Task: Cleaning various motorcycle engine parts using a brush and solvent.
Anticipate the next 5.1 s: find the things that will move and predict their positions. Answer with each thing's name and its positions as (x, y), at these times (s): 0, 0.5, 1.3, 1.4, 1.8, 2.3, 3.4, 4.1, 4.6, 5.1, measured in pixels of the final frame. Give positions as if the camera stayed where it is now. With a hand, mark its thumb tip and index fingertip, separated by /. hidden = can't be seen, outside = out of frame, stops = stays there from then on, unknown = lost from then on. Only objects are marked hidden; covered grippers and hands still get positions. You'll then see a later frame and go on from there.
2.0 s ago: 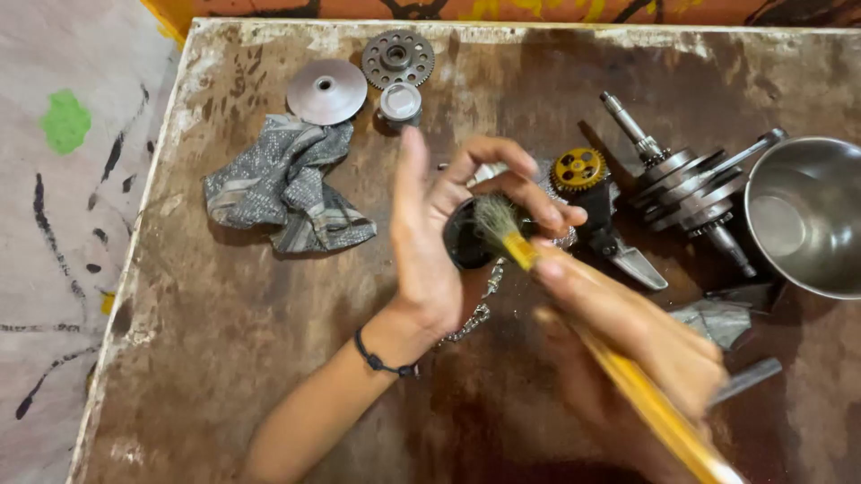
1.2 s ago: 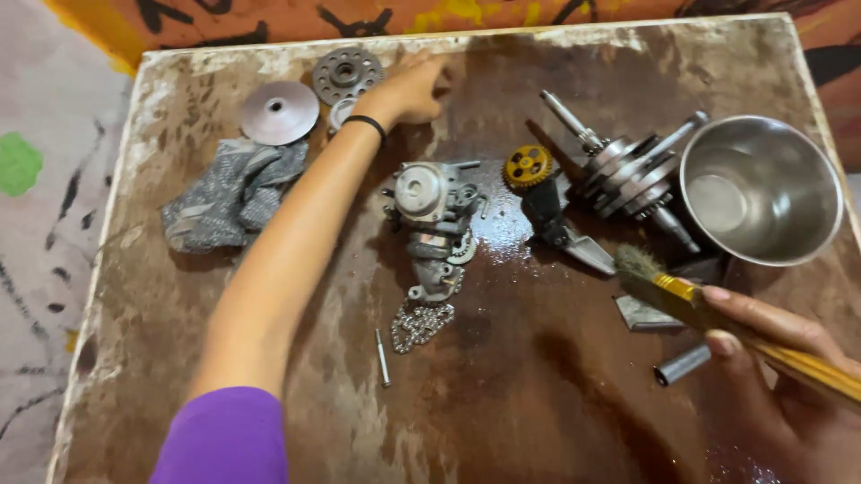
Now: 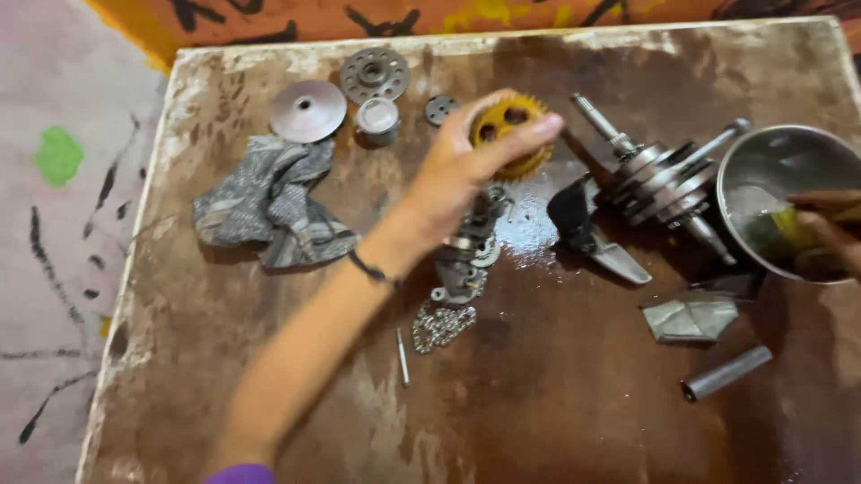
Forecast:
yellow gear: (511, 136) (478, 194) (475, 180) (469, 177) (466, 184) (426, 183) (408, 198) (403, 198) (404, 206) (390, 206)
wooden paintbrush with red tip: (809, 201) (743, 182) (600, 295) (632, 234) (586, 288) (600, 305) (582, 327) (580, 339) (609, 322) (631, 327)
left hand: (562, 164)/(551, 143) (510, 157)/(506, 160) (472, 132)/(540, 136) (456, 135)/(529, 134) (451, 142)/(526, 145) (394, 122)/(508, 134) (370, 134)/(488, 129) (386, 137)/(485, 142) (383, 138)/(478, 157) (387, 145)/(474, 166)

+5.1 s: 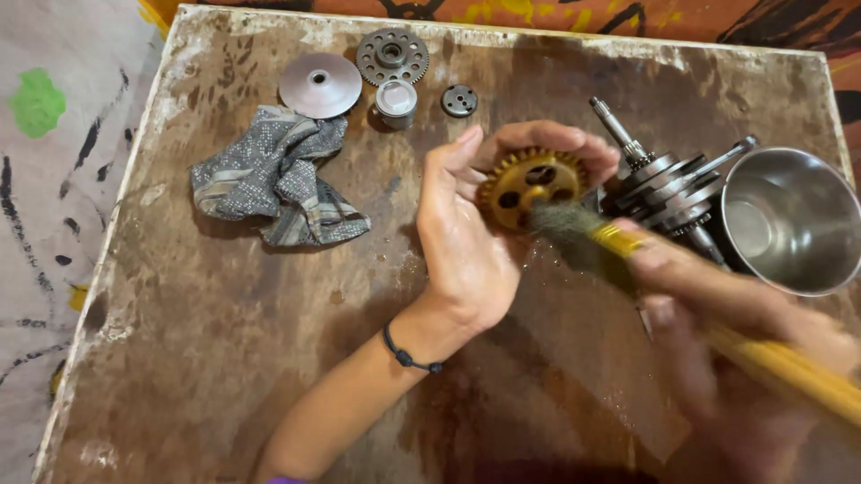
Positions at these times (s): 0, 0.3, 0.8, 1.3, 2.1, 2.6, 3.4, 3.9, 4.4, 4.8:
yellow gear: (533, 190) (518, 194) (516, 191) (530, 196) (559, 213) (551, 210) (547, 205) (545, 203) (542, 205) (553, 204)
wooden paintbrush with red tip: (713, 329) (718, 322) (713, 318) (683, 347) (698, 361) (686, 352) (695, 343) (707, 315) (719, 309) (696, 335)
left hand: (468, 131)/(566, 159) (466, 126)/(538, 171) (467, 135)/(528, 170) (461, 129)/(540, 169) (499, 166)/(612, 118) (516, 141)/(606, 147) (522, 139)/(605, 161) (520, 139)/(590, 159) (494, 122)/(607, 171) (489, 125)/(601, 177)
right hand: (663, 282)/(669, 263) (664, 282)/(675, 260) (636, 261)/(646, 247) (600, 294)/(605, 273) (661, 329)/(665, 314) (621, 314)/(629, 288) (647, 288)/(663, 263) (646, 261)/(669, 252) (690, 271)/(704, 247) (667, 310)/(664, 296)

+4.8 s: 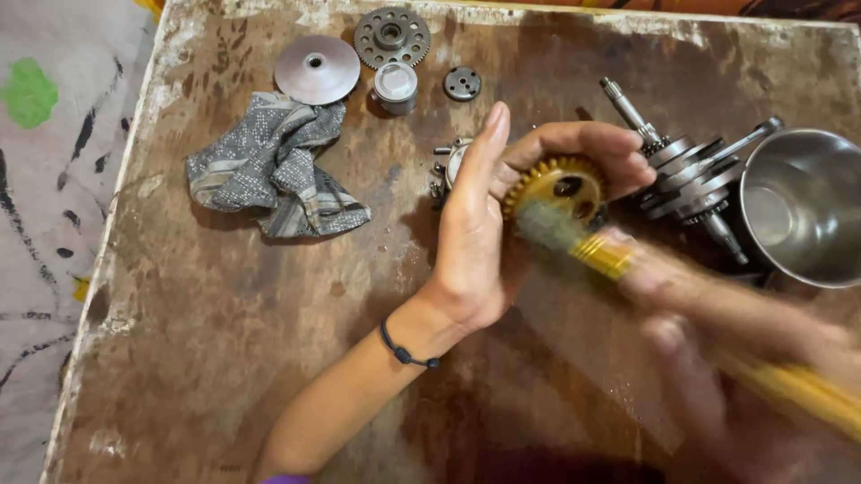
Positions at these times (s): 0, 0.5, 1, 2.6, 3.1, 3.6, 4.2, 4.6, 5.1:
yellow gear: (554, 196) (538, 195) (525, 195) (532, 203) (538, 208) (541, 205) (533, 206) (525, 203) (523, 202)
wooden paintbrush with red tip: (706, 336) (666, 374) (663, 372) (689, 348) (695, 332) (700, 316) (748, 252) (691, 319) (707, 298)
left hand: (486, 112)/(606, 167) (482, 114)/(589, 156) (464, 111)/(560, 166) (471, 114)/(592, 172) (485, 121)/(603, 182) (476, 116)/(596, 189) (478, 120)/(586, 187) (451, 116)/(558, 178) (452, 111)/(583, 179)
right hand: (676, 309)/(672, 294) (579, 322)/(577, 297) (586, 321)/(568, 293) (705, 254)/(717, 243) unknown

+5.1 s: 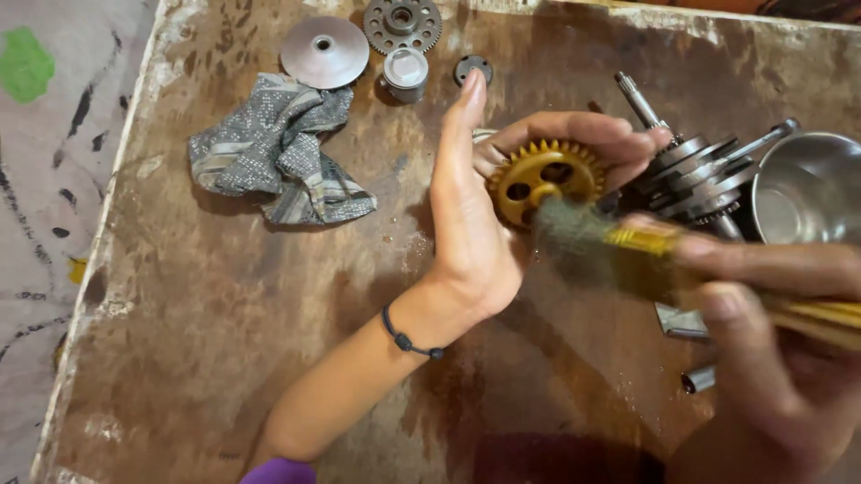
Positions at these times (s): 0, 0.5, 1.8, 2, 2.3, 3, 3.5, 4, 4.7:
yellow gear: (545, 186) (551, 192) (571, 206) (562, 208) (562, 203) (550, 188) (558, 193) (577, 209) (560, 195)
wooden paintbrush with red tip: (733, 289) (757, 252) (744, 257) (766, 229) (752, 254) (773, 227) (766, 239) (769, 236) (703, 338)
left hand: (473, 87)/(611, 162) (491, 93)/(631, 162) (518, 112)/(643, 180) (502, 103)/(644, 174) (497, 104)/(636, 169) (483, 93)/(606, 156) (495, 106)/(616, 179) (527, 120)/(656, 181) (490, 110)/(627, 163)
right hand: (723, 278)/(714, 269) (781, 261)/(773, 244) (789, 257)/(755, 243) (809, 252)/(783, 232) (795, 253)/(771, 223) (804, 227)/(773, 218) (813, 256)/(777, 231) (778, 268)/(760, 257) (690, 290)/(702, 283)

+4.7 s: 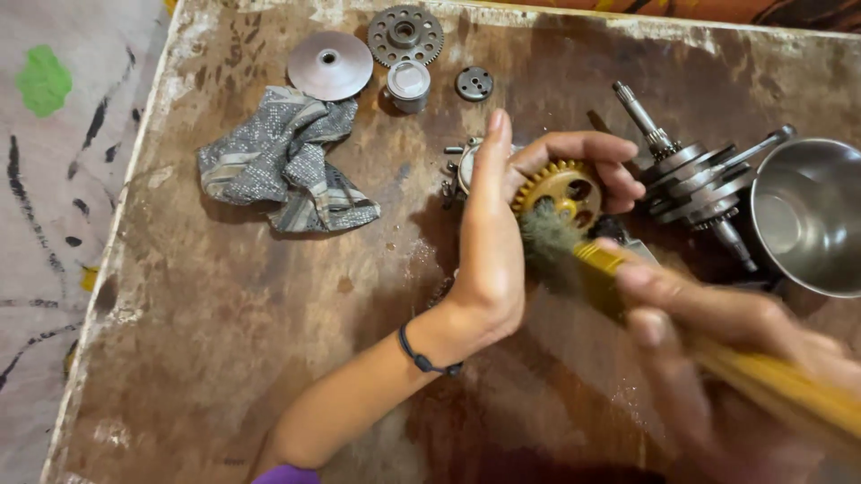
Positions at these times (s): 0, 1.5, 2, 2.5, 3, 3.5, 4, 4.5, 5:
yellow gear: (558, 203) (532, 181) (580, 210) (605, 189) (573, 150) (538, 172) (543, 184) (534, 187) (547, 190)
wooden paintbrush with red tip: (700, 343) (754, 300) (712, 238) (725, 239) (640, 290) (704, 336) (695, 350) (754, 325) (686, 345)
left hand: (489, 121)/(623, 172) (452, 94)/(564, 121) (539, 162)/(600, 136) (591, 154)/(581, 168) (616, 145)/(591, 118) (510, 122)/(592, 160) (521, 131)/(606, 178) (520, 132)/(603, 184) (530, 129)/(605, 185)
right hand: (687, 295)/(698, 289) (716, 285)/(692, 242) (617, 242)/(622, 221) (648, 223)/(661, 196) (589, 241)/(599, 205) (661, 281)/(679, 269) (656, 275)/(667, 271) (671, 314)/(667, 279) (632, 297)/(638, 279)

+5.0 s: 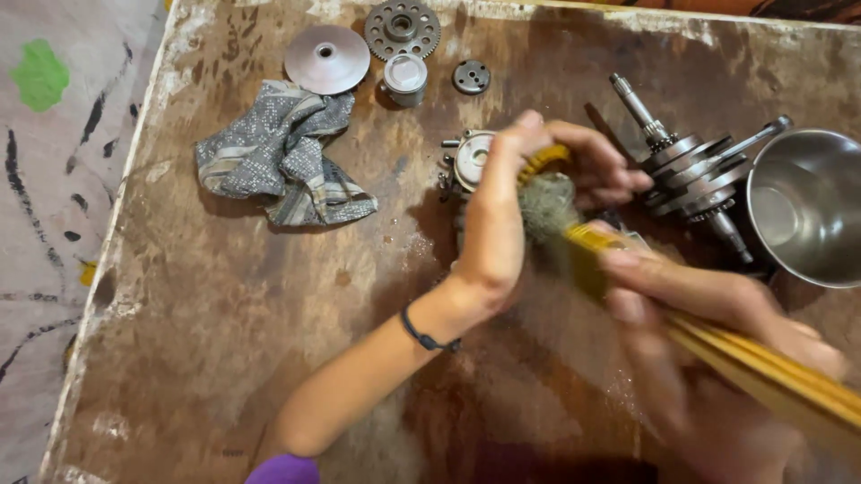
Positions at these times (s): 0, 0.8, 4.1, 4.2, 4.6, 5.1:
yellow gear: (546, 179) (513, 172) (507, 170) (512, 169) (514, 167) (545, 181)
wooden paintbrush with red tip: (686, 333) (696, 354) hidden outside (852, 209) (754, 265)
left hand: (530, 117)/(605, 174) (436, 105)/(539, 169) (453, 91)/(547, 147) (456, 88)/(550, 146) (462, 90)/(552, 146) (506, 115)/(573, 136)
right hand: (632, 286)/(638, 268) (642, 257)/(657, 250) unknown

